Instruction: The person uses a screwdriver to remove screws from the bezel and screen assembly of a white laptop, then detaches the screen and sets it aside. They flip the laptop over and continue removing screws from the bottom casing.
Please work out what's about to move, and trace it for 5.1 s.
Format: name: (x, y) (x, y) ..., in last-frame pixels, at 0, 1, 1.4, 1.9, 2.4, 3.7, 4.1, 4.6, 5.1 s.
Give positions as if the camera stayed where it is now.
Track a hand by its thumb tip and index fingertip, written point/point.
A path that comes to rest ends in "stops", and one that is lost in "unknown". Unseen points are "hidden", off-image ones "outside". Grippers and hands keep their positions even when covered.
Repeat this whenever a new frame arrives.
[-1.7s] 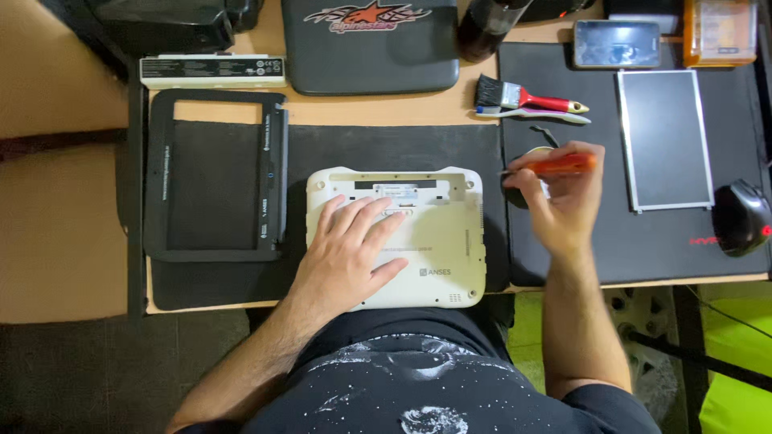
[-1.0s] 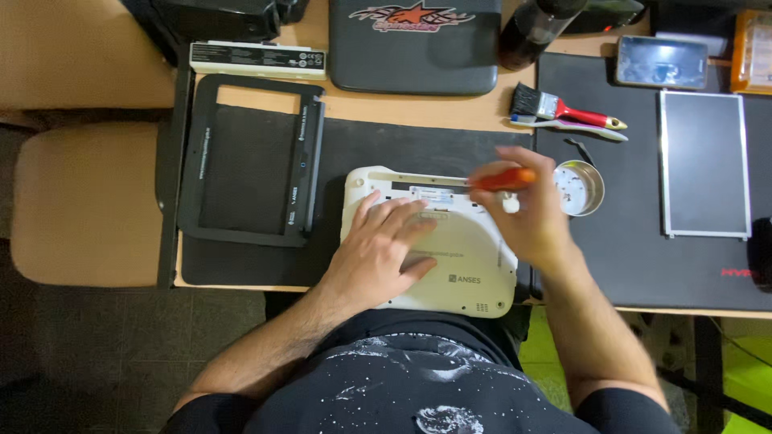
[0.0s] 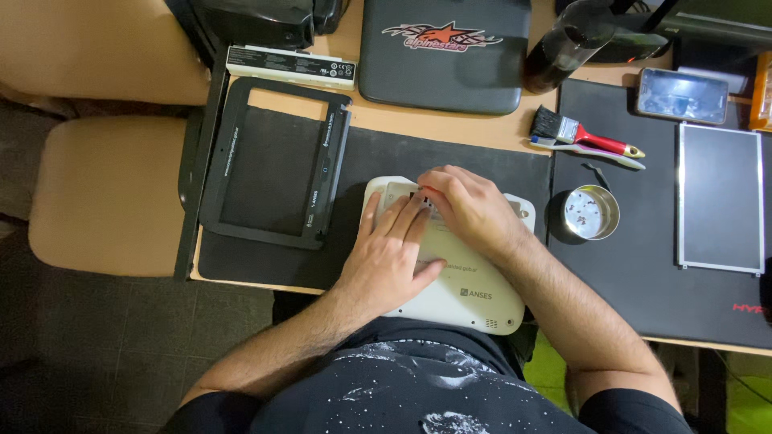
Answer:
orange-handled screwdriver: (428, 193) (435, 187) (442, 185) (447, 190) (441, 182) (479, 187) (641, 221) (638, 202) (409, 173)
left hand: (443, 262)/(427, 212) (446, 265)/(427, 213) (443, 264)/(427, 212) (444, 263)/(428, 212) (443, 264)/(429, 212) (442, 264)/(429, 215) (403, 242)/(399, 228) (400, 242)/(395, 240) (396, 241)/(393, 239)
right hand: (424, 187)/(425, 182) (440, 187)/(428, 181) (453, 175)/(435, 176) (439, 197)/(450, 181) (455, 175)/(436, 173) (479, 185)/(475, 181) (608, 213)/(616, 210) (616, 204)/(612, 201) (401, 184)/(404, 160)

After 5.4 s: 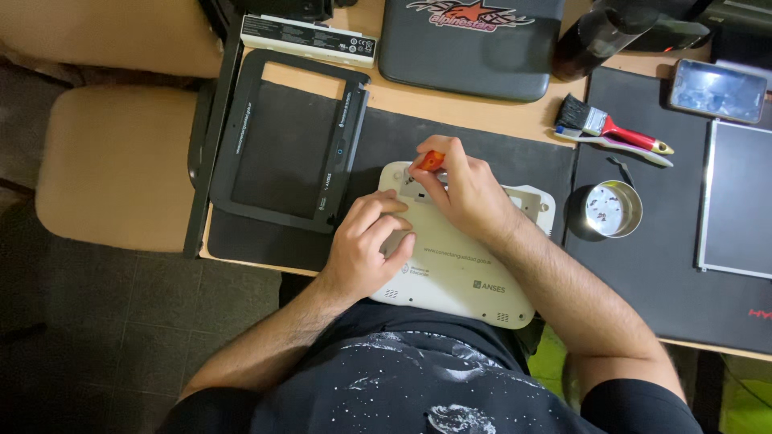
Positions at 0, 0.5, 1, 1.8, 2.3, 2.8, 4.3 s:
right hand: (417, 172)/(425, 151) (417, 170)/(412, 161) (424, 174)/(418, 170) (443, 158)/(413, 156) (429, 175)/(426, 159) (435, 167)/(409, 144) (427, 167)/(420, 153)

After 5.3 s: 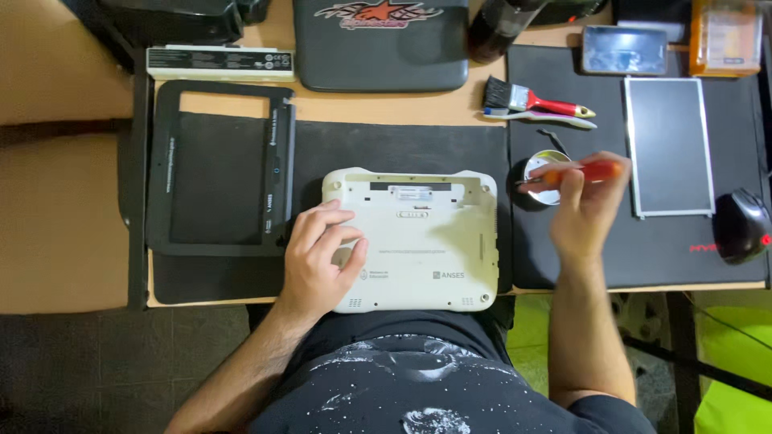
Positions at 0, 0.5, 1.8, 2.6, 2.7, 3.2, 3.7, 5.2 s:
orange-handled screwdriver: (577, 175) (621, 178) (535, 260) (510, 267) (506, 266) (510, 274) (514, 270) (515, 269)
white laptop: (410, 241) (413, 239) (407, 207) stops
left hand: (363, 236)/(358, 238) (363, 234)/(359, 235) (406, 273)/(398, 242) stops
right hand: (575, 176)/(579, 163) (593, 175)/(610, 173) (515, 260)/(560, 243) (503, 273)/(518, 266) (506, 271)/(510, 265) (515, 275)/(518, 260) (511, 275)/(505, 268) (513, 269)/(503, 251)

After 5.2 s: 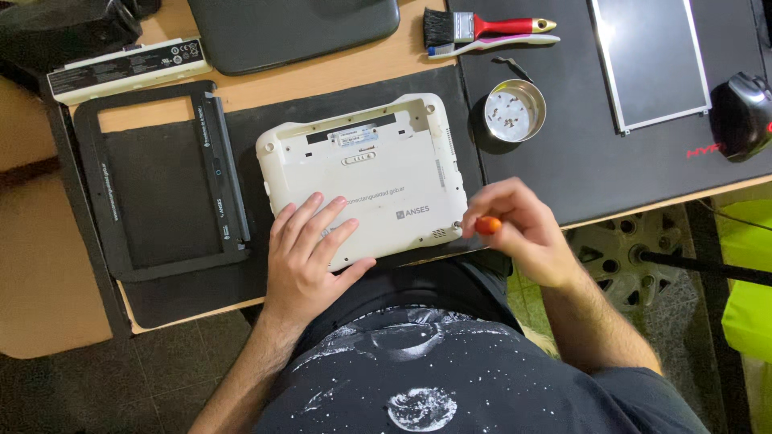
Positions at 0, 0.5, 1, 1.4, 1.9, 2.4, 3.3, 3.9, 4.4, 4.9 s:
orange-handled screwdriver: (485, 225) (487, 220) (512, 209) (581, 124) (489, 215) (449, 242) (427, 244) (437, 245) stops
right hand: (482, 226)/(470, 208) (457, 228)/(465, 220) (480, 210)/(492, 202) (536, 116)/(562, 116) (475, 219)/(474, 215) (433, 247)/(438, 234) (433, 260)/(432, 252) (444, 233)/(427, 241) (436, 257)/(428, 242) (443, 253)/(431, 227)

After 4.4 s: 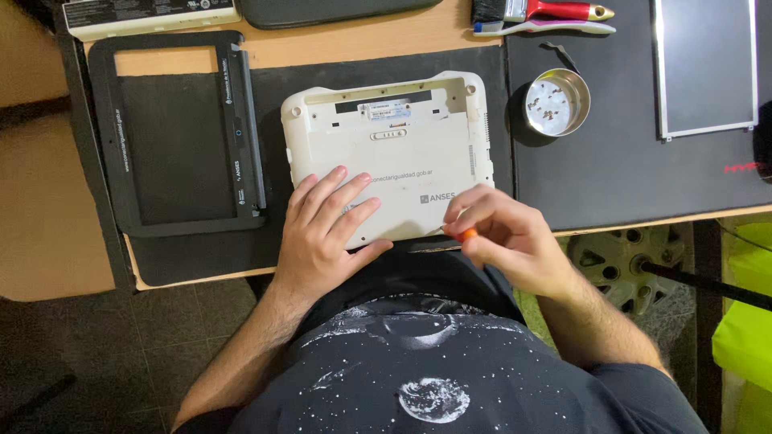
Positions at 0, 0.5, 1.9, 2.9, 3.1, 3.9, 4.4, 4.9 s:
orange-handled screwdriver: (466, 235) (466, 229) (472, 222) (471, 231) (469, 230) (465, 223) (500, 212) (623, 128)
right hand: (463, 246)/(454, 230) (470, 243)/(459, 214) (447, 229)/(452, 217) (451, 236)/(456, 220) (465, 236)/(461, 217) (444, 232)/(445, 204) (471, 216)/(490, 194) (577, 123)/(625, 121)

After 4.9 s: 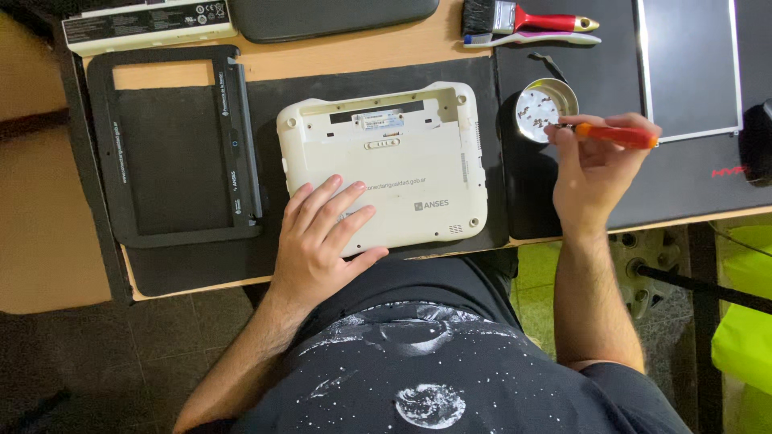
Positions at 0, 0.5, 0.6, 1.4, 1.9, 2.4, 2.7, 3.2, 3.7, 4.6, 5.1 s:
orange-handled screwdriver: (608, 134) (607, 153) (580, 178) (363, 248) (360, 250) (357, 253) (356, 256) (368, 258) (355, 253) (355, 250) (358, 237)
left hand: (389, 246)/(370, 211) (389, 244)/(370, 210) (389, 246)/(369, 211) (369, 251)/(350, 220) stops
right hand: (565, 130)/(610, 128) (570, 141)/(597, 140) (556, 167)/(565, 162) (362, 251)/(352, 231) (356, 260)/(340, 249) (364, 264)/(341, 242) (358, 254)/(338, 263) (355, 284)/(357, 254) (357, 246)/(340, 256) (350, 256)/(337, 251) (356, 247)/(340, 224)

